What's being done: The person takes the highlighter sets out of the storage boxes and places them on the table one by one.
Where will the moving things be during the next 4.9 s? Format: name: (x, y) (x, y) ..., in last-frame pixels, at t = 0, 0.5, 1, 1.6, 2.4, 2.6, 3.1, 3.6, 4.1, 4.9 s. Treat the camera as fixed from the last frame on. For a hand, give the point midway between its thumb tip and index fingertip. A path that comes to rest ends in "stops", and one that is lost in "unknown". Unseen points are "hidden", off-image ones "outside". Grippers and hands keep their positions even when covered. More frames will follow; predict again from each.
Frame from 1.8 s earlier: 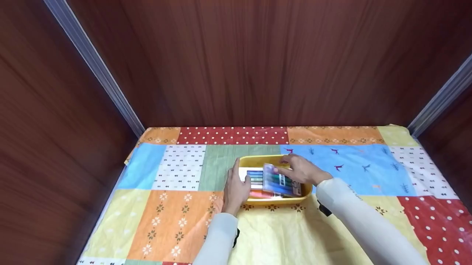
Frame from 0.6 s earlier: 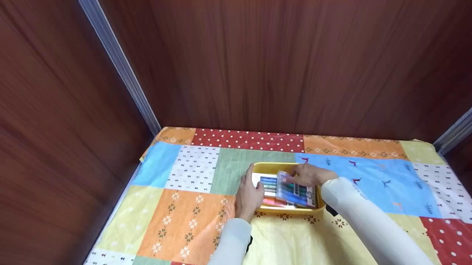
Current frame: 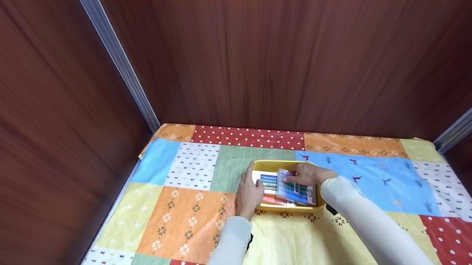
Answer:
clear plastic case of highlighters: (296, 188) (296, 188) (297, 189) (298, 189) (299, 184) (301, 183) (304, 180) (308, 175) (319, 175) (343, 176)
right hand: (288, 173) (288, 172) (290, 175) (296, 178) (300, 170) (302, 169) (305, 166) (313, 163) (327, 163) (355, 167)

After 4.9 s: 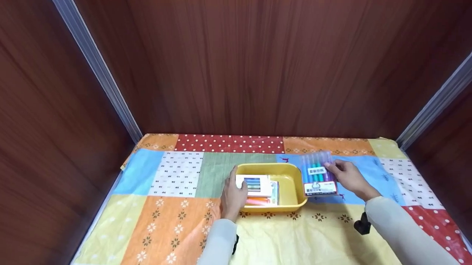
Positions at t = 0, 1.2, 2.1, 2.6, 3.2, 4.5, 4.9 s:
clear plastic case of highlighters: (319, 174) (342, 193) (330, 197) (336, 199) (337, 201) (321, 203) (321, 203)
right hand: (328, 165) (345, 181) (338, 188) (338, 190) (337, 193) (342, 191) (340, 188)

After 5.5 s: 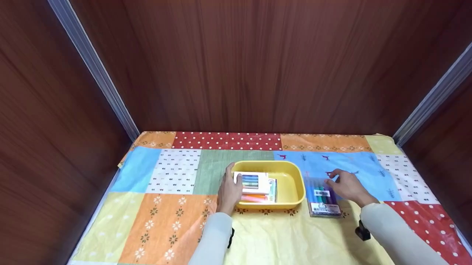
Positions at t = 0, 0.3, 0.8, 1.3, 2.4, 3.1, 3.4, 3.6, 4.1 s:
right hand: (329, 177) (325, 174) (314, 170) (309, 168) (285, 166) (271, 167) (267, 166) (263, 165) (261, 168)

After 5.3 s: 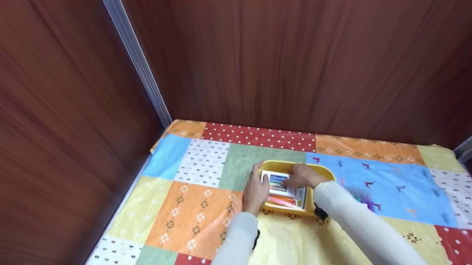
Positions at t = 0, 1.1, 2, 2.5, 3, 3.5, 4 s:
white cardboard box of highlighters: (279, 184) (283, 183) (287, 186) (288, 187) (290, 187) (294, 184) (302, 182)
right hand: (288, 179) (293, 178) (297, 181) (298, 181) (298, 181) (303, 179) (313, 178)

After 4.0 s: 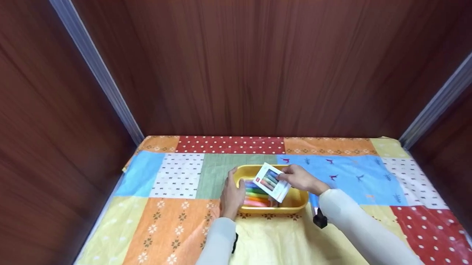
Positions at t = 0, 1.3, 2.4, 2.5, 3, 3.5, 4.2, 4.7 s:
white cardboard box of highlighters: (273, 182) (308, 176) (333, 185) (336, 186) (344, 190) (356, 197) (359, 201) (360, 203)
right hand: (282, 177) (317, 174) (342, 182) (345, 184) (353, 187) (364, 196) (369, 200) (370, 205)

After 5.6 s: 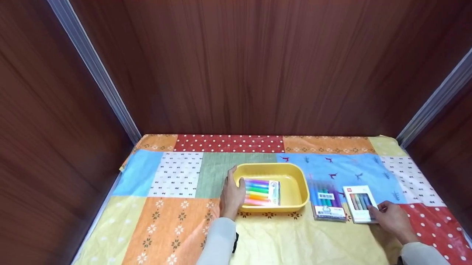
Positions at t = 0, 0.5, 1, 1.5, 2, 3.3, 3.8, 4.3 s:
right hand: (376, 206) (380, 210) (381, 204) (362, 194) (336, 183) (287, 176) (278, 180) (274, 183)

